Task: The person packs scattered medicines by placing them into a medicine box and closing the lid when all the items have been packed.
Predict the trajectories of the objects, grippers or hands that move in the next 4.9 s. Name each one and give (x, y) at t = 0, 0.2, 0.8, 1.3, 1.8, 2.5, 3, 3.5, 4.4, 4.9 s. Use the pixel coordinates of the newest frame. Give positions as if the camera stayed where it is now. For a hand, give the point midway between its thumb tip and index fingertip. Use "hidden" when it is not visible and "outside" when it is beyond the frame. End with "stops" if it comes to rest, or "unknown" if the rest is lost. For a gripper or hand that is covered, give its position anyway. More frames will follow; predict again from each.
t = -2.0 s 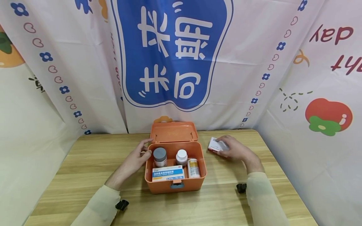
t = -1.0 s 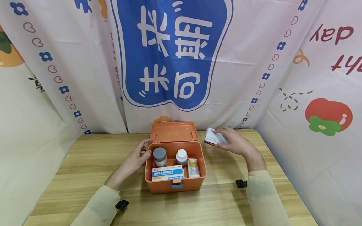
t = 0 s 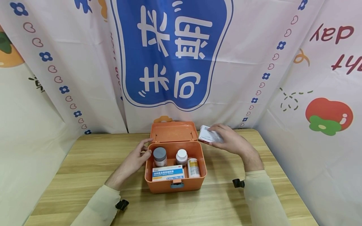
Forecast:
white medicine carton with barcode: (210, 135) (208, 135) (202, 137) (195, 140) (187, 146) (178, 155) (171, 163) (165, 169) (165, 172) (165, 172)
right hand: (204, 137) (202, 137) (195, 140) (189, 143) (181, 148) (172, 158) (164, 165) (159, 169) (156, 170) (166, 158)

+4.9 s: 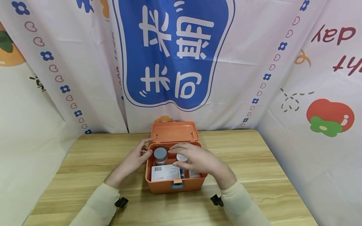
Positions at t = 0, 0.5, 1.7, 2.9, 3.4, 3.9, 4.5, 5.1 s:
left hand: (149, 145) (148, 143) (145, 134) (147, 132) (147, 130) (147, 127) (145, 124) (144, 123)
right hand: (167, 158) (179, 142) (191, 133) (190, 132) (190, 129) (191, 127) (193, 125) (195, 124)

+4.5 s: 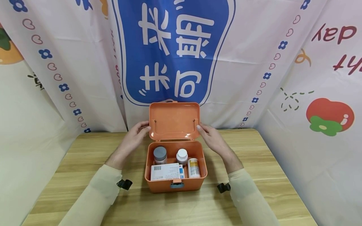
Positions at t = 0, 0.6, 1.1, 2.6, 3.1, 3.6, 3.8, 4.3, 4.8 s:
left hand: (145, 123) (144, 122) (143, 122) (144, 128) (145, 132) (146, 135) (146, 135) (147, 133) (146, 131)
right hand: (192, 124) (195, 123) (197, 122) (196, 126) (196, 133) (195, 134) (194, 133) stops

